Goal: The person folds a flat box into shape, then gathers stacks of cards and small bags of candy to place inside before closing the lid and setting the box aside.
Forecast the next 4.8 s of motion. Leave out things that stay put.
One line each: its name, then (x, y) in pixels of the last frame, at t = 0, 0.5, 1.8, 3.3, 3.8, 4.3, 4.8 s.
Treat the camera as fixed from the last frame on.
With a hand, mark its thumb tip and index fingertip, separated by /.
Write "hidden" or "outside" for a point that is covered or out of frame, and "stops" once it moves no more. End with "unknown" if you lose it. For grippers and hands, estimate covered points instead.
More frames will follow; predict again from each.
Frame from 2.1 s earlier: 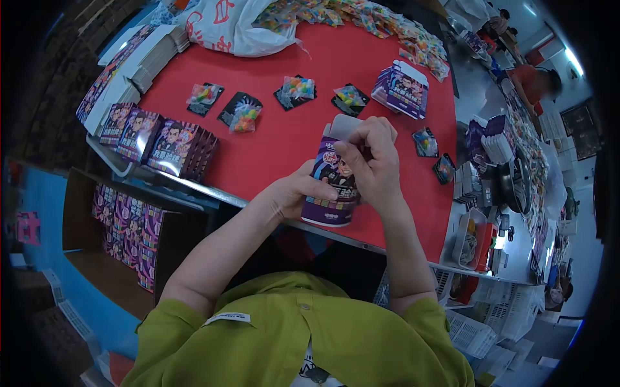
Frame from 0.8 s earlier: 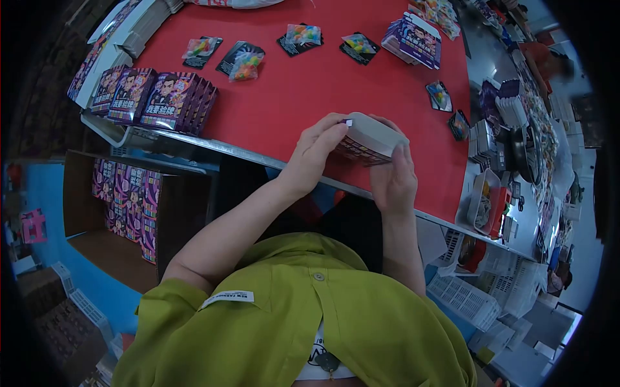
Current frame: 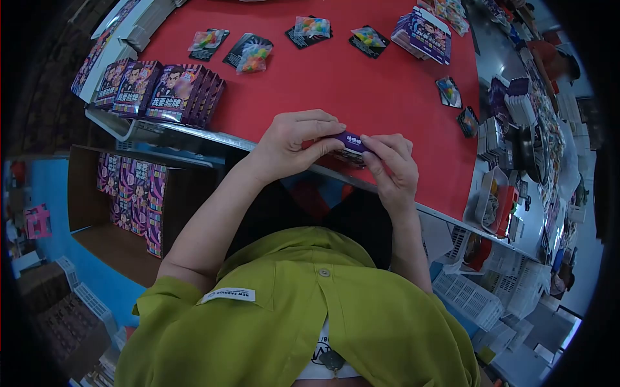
purple printed card box: (351, 149) (347, 152) (278, 46) (269, 46) (268, 41) (270, 44) (276, 49)
stack of black cards: (306, 36) (306, 36) (304, 31) (298, 30) (297, 28) (298, 30) (292, 21)
small bag of colorful candy: (312, 26) (312, 26) (306, 28) (297, 32) (296, 30) (294, 30) (289, 19)
left hand: (339, 146)/(343, 129) (330, 159)/(343, 132) (292, 45)/(297, 38) (284, 44)/(287, 38) (284, 37)/(289, 32) (282, 43)/(286, 34) (288, 47)/(292, 39)
right hand: (363, 157)/(363, 138) (362, 157)/(363, 142) (314, 24)/(315, 17) (302, 34)/(314, 22) (295, 29)/(315, 15) (292, 28)/(310, 21) (290, 25)/(300, 11)

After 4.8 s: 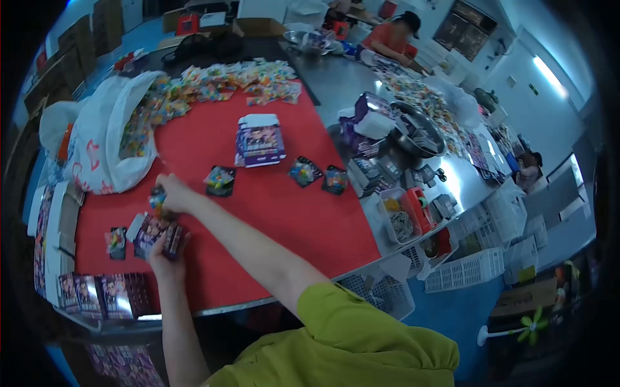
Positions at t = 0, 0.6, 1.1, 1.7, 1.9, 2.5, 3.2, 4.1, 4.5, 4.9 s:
purple printed card box: (160, 237) (216, 279) (216, 274) (219, 282) (222, 279) (223, 286) (222, 293) (165, 280) (166, 278) (159, 292)
stack of black cards: (160, 200) (206, 225) (207, 247) (221, 276) (227, 272) hidden hidden hidden hidden hidden
small bag of colorful candy: (157, 199) (205, 225) (216, 245) hidden hidden hidden hidden hidden hidden hidden
left hand: (166, 233)/(166, 221) (208, 276)/(231, 264) (222, 292)/(227, 252) (211, 280)/(208, 257) (212, 274)/(217, 260) (224, 291)/(215, 271) (222, 288)/(221, 279) (173, 283)/(164, 272) (175, 284)/(162, 267) (202, 257)/(176, 227)
right hand: (160, 205)/(161, 187) (218, 229)/(203, 196) (224, 249)/(215, 240) (235, 277)/(222, 273) (242, 261)/(229, 244) (239, 281)/(229, 272) (237, 282)/(231, 274) (208, 217)/(207, 207) (244, 138)/(253, 120) (236, 125)/(243, 116)

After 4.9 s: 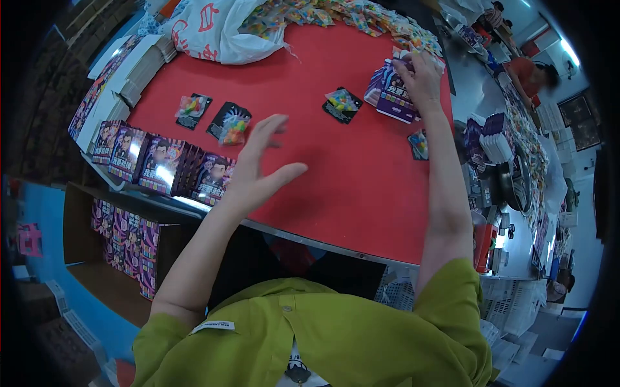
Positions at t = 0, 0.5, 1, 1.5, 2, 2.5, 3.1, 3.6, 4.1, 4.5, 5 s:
purple printed card box: (400, 91) (322, 203) (330, 230) (331, 205) (316, 215) (316, 213) (317, 215) (297, 190) (278, 166) (273, 199) (281, 205)
stack of black cards: (343, 106) (343, 106) (343, 106) (343, 106) (343, 106) (343, 106) (343, 106) (343, 106) (329, 121) (320, 208) (322, 213)
small bag of colorful candy: (341, 101) (341, 101) (341, 101) (341, 101) (341, 101) (341, 101) (341, 101) (341, 101) (330, 155) (317, 210) (320, 214)
left hand: (303, 170)/(290, 122) (326, 207)/(333, 191) (306, 195)/(309, 193) (304, 189)/(318, 188) (307, 223)/(315, 203) (302, 207)/(311, 195) (302, 217)/(315, 205) (288, 166)/(320, 176) (287, 170)/(293, 154) (283, 208)/(287, 194) (289, 217)/(295, 208)
right hand: (395, 63)/(403, 59) (335, 184)/(353, 149) (332, 240)/(338, 228) (353, 220)/(343, 191) (327, 222)/(327, 205) (329, 215)/(329, 204) (328, 218)/(327, 207) (319, 221)/(315, 206) (320, 123)/(330, 108) (322, 195)/(337, 174) (316, 217)/(333, 189)

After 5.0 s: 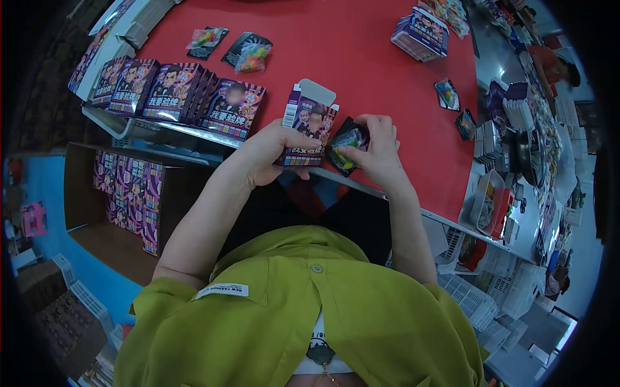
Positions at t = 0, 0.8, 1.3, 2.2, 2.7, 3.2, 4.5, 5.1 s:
purple printed card box: (308, 128) (313, 131) (350, 144) (355, 142) (350, 143) (351, 151) (251, 93) (216, 100)
stack of black cards: (348, 146) (380, 126) (376, 107) (353, 141) hidden hidden hidden hidden
small bag of colorful candy: (347, 146) (381, 133) (369, 117) (357, 146) hidden hidden hidden hidden
left hand: (318, 140)/(323, 134) (320, 132)/(328, 127) (347, 167)/(360, 151) (341, 146)/(353, 118) (346, 145)/(361, 120) (339, 166)/(356, 133) (266, 101)/(264, 67) (260, 101)/(258, 95)
right hand: (342, 150)/(361, 121) (380, 123)/(395, 107) (363, 112)/(369, 95) (374, 148)/(373, 116) (362, 144)/(359, 121) (371, 159)/(368, 142) (307, 63)/(308, 58) (415, 16)/(429, 11)

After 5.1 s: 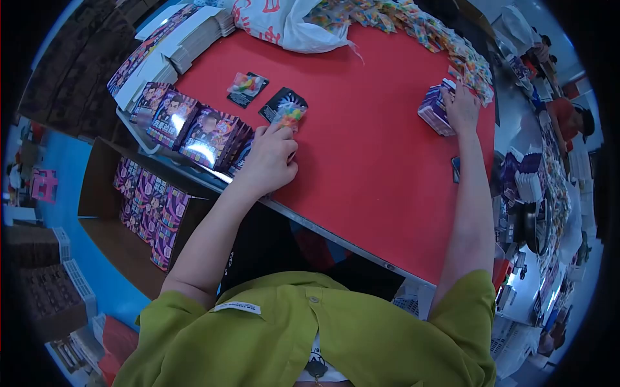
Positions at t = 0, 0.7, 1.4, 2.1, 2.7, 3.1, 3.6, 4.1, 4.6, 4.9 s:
purple printed card box: (250, 155) (262, 159) stops
purple printed card box: (444, 104) (384, 214) (367, 242) (365, 225) (353, 225) (354, 228) (375, 226) (293, 214) (299, 216) (323, 211)
stack of black cards: (282, 104) (282, 104) (282, 104) (282, 104) (282, 104) (282, 104) (282, 104) (282, 104) (333, 158) (361, 229)
small bag of colorful candy: (289, 115) (289, 115) (289, 115) (289, 115) (289, 115) (289, 115) (289, 115) (289, 115) (336, 191) (366, 242)
left hand: (290, 164)/(289, 158) (387, 226)/(402, 207) (351, 212)/(356, 213) (342, 213)/(361, 210) (341, 228)/(352, 214) (341, 232)/(349, 219) (325, 212)/(347, 219) (286, 229)/(313, 189) (294, 230)/(317, 193) (329, 220)/(339, 202)
right hand: (444, 89)/(457, 82) (387, 185)/(400, 182) (369, 254)/(378, 244) (384, 240)/(378, 207) (363, 237)/(366, 223) (364, 240)/(369, 229) (389, 245)/(401, 240) (305, 126)/(310, 99) (333, 158)/(327, 140) (358, 231)/(358, 208)

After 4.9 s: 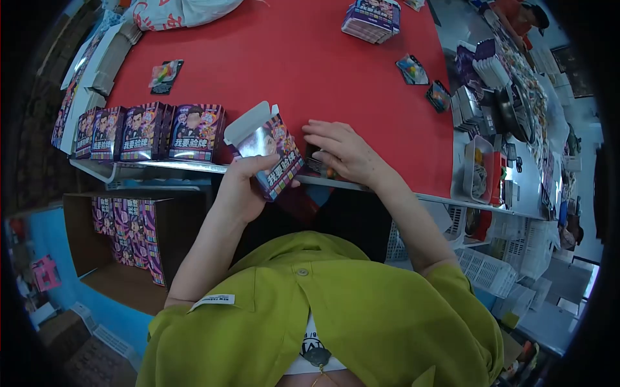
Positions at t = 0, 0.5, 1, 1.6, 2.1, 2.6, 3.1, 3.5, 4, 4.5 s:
purple printed card box: (267, 153) (300, 147) (286, 148) (341, 177) (326, 158) (324, 157) (313, 148) (310, 152) (319, 155) (318, 163)
stack of black cards: (318, 159) (325, 146) (332, 152) (374, 127) (328, 131) (320, 138) (311, 145) hidden hidden hidden
small bag of colorful candy: (328, 169) (329, 162) (336, 165) (382, 145) (370, 128) (339, 133) hidden hidden hidden hidden
left hand: (271, 157)/(281, 137) (304, 155)/(313, 137) (285, 153)/(295, 127) (347, 182)/(360, 165) (332, 168)/(347, 143) (324, 175)/(340, 144) (316, 172)/(331, 142) (299, 159)/(307, 131) (299, 153)/(311, 136) (308, 168)/(309, 158)
right hand: (316, 161)/(306, 138) (325, 157)/(339, 131) (323, 159)/(340, 131) (373, 117)/(382, 99) (368, 130)/(358, 93) (361, 133)/(356, 111) (336, 159)/(325, 140) (319, 168)/(310, 150) (353, 149)/(344, 128) (331, 162)/(327, 153)

